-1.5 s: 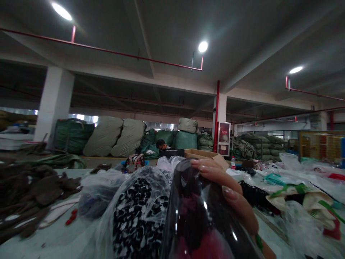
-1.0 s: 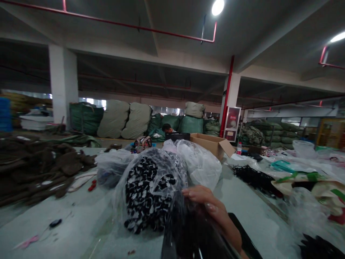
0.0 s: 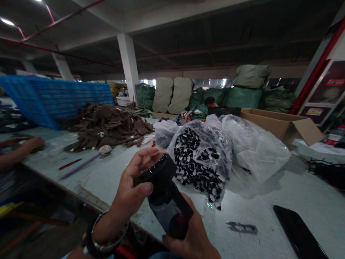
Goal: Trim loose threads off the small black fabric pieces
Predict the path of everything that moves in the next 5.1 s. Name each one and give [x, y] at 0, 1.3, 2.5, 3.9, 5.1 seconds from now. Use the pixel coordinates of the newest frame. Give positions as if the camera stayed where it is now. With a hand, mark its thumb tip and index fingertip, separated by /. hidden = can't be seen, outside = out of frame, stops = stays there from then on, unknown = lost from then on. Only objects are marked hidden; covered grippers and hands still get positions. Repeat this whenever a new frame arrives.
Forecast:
dark translucent water bottle with black lid: [167, 201] [175, 207] [175, 204] [189, 193] [179, 198]
left hand: [152, 182]/[155, 151] [157, 192]/[163, 153] [158, 180]/[167, 147] [175, 167]/[171, 150] [181, 187]/[168, 150]
right hand: [170, 241]/[179, 194] [168, 255]/[175, 195] [166, 243]/[179, 189] [178, 220]/[195, 183] [172, 226]/[187, 187]

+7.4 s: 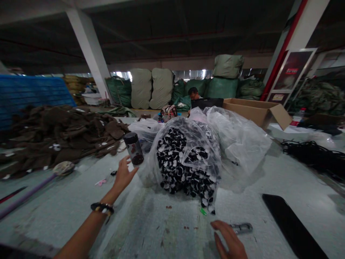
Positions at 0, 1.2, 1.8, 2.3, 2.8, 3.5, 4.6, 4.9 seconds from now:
metal thread snips: [240, 228] [210, 239] [207, 218] [207, 224] [200, 233] [203, 249] [204, 234] [200, 238]
small black and white fabric piece: hidden hidden [186, 205] [189, 230] [182, 232] [187, 236] [181, 234] [185, 239]
left hand: [138, 166]/[130, 155] [186, 185]/[186, 178] [184, 205]/[185, 201] [188, 229]/[187, 221] [184, 238]/[182, 227] [187, 242]/[185, 231] [183, 240]/[179, 225] [181, 246]/[186, 236]
right hand: [217, 237]/[209, 226] [209, 246]/[203, 246] [198, 216]/[201, 232] [192, 226]/[193, 229] [203, 238]/[195, 232] [196, 250]/[192, 239] [199, 237]/[199, 244] [192, 242]/[193, 252]

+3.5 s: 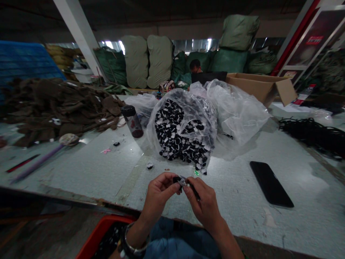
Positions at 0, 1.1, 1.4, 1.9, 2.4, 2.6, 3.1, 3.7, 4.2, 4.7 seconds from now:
metal thread snips: [192, 189] [194, 180] [190, 182] [189, 190] [190, 188] [192, 188] [191, 189] [194, 190] [193, 202] [190, 209]
small black and white fabric piece: [180, 181] [174, 180] [178, 183] [176, 188] [177, 189] [180, 188] [179, 189] [175, 195] [177, 199] [177, 211]
left hand: [179, 185]/[178, 178] [176, 184]/[173, 175] [175, 187]/[179, 181] [175, 192]/[174, 181] [177, 194]/[182, 190] [177, 193]/[180, 190] [179, 193]/[181, 194] [175, 188]/[173, 193] [177, 193]/[177, 198] [180, 203]/[179, 208]
right hand: [186, 189]/[184, 184] [189, 182]/[189, 187] [183, 184]/[184, 192] [182, 190]/[183, 198] [182, 189]/[184, 197] [184, 188]/[185, 195] [183, 190]/[184, 196] [191, 194]/[188, 197] [189, 205]/[190, 209] [188, 215]/[193, 220]

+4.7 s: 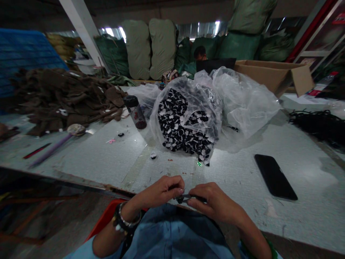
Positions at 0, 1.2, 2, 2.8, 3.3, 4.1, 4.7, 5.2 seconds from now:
metal thread snips: [193, 197] [210, 184] [200, 181] [198, 184] [211, 176] [215, 174] stops
small black and white fabric piece: [180, 198] [186, 186] [185, 182] [187, 183] [179, 170] [176, 178] [172, 174] [170, 170]
left hand: [183, 191]/[181, 195] [186, 189]/[188, 186] [177, 187]/[182, 181] [186, 184]/[185, 181] [177, 177]/[176, 169] [174, 183]/[175, 176] [170, 175]/[166, 165] [172, 175]/[176, 166]
right hand: [191, 203]/[196, 207] [209, 188]/[210, 189] [190, 181]/[193, 191] [190, 182]/[191, 190] [208, 176]/[210, 173] [181, 182]/[178, 184] [176, 174]/[175, 182] [176, 173]/[175, 174]

